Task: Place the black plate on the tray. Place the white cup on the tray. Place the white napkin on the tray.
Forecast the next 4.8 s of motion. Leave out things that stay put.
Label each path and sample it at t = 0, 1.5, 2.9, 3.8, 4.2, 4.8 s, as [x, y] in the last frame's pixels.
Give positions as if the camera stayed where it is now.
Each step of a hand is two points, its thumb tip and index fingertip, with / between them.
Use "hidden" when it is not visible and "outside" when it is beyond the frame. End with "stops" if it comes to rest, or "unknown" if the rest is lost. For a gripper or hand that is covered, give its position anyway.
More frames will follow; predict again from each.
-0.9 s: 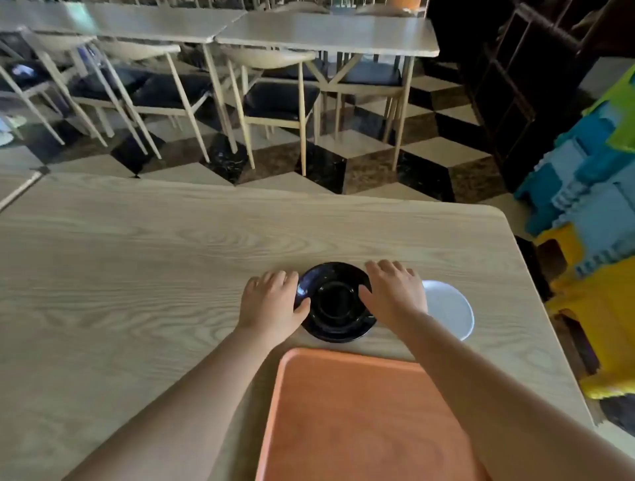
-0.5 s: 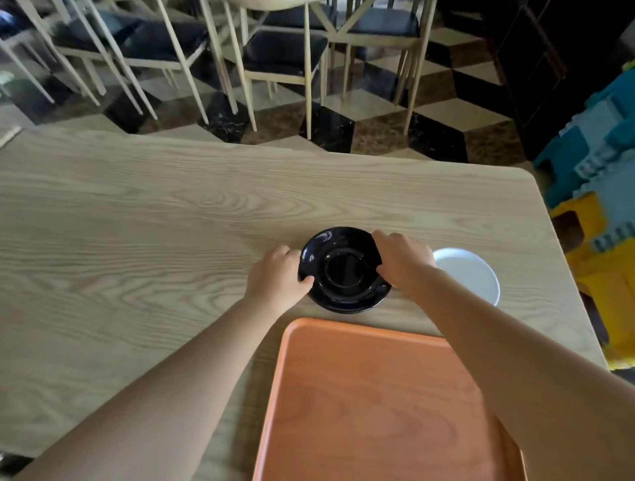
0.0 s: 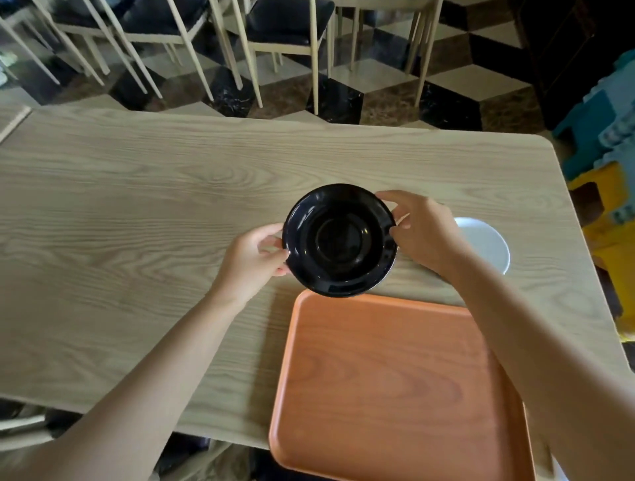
black plate: [340, 239] [339, 343] stops
white cup with black handle: [479, 248] [479, 248] [486, 338] stops
folded white napkin: hidden [634, 447] [634, 447] [634, 447] [594, 431] outside
left hand: [284, 253]/[289, 225] [311, 304]/[305, 294] [454, 361]/[439, 339] outside/[581, 424] outside/[559, 462] outside/[524, 442]
right hand: [395, 225]/[371, 195] [426, 321]/[417, 296] [516, 377]/[518, 362] [575, 451]/[600, 414] outside/[622, 451] outside

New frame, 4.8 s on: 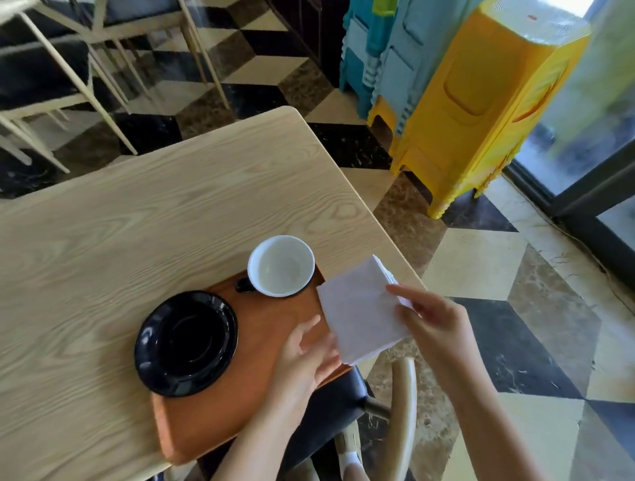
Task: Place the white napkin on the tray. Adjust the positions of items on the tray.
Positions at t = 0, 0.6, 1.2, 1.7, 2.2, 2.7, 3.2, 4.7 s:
black plate: [186, 343] [186, 343] [186, 343] [186, 343] [188, 342] [194, 364] [193, 366] [189, 369]
white cup with black handle: [281, 267] [281, 267] [281, 267] [281, 267] [281, 267] [281, 267] [281, 267] [268, 280]
folded white napkin: [363, 310] [304, 340] [305, 340] stops
left hand: [336, 337]/[328, 319] [284, 363]/[272, 332] [300, 387]/[294, 348] [239, 387]/[229, 350] [195, 424]/[190, 391] [198, 453]/[195, 413] [198, 449]/[196, 412] [256, 302]/[247, 281]
right hand: [400, 310]/[384, 287] [340, 342]/[324, 325] [329, 357]/[325, 340] [261, 362]/[253, 337] [239, 388]/[221, 363] [249, 410]/[227, 387] [244, 412]/[228, 389] [296, 271]/[282, 261]

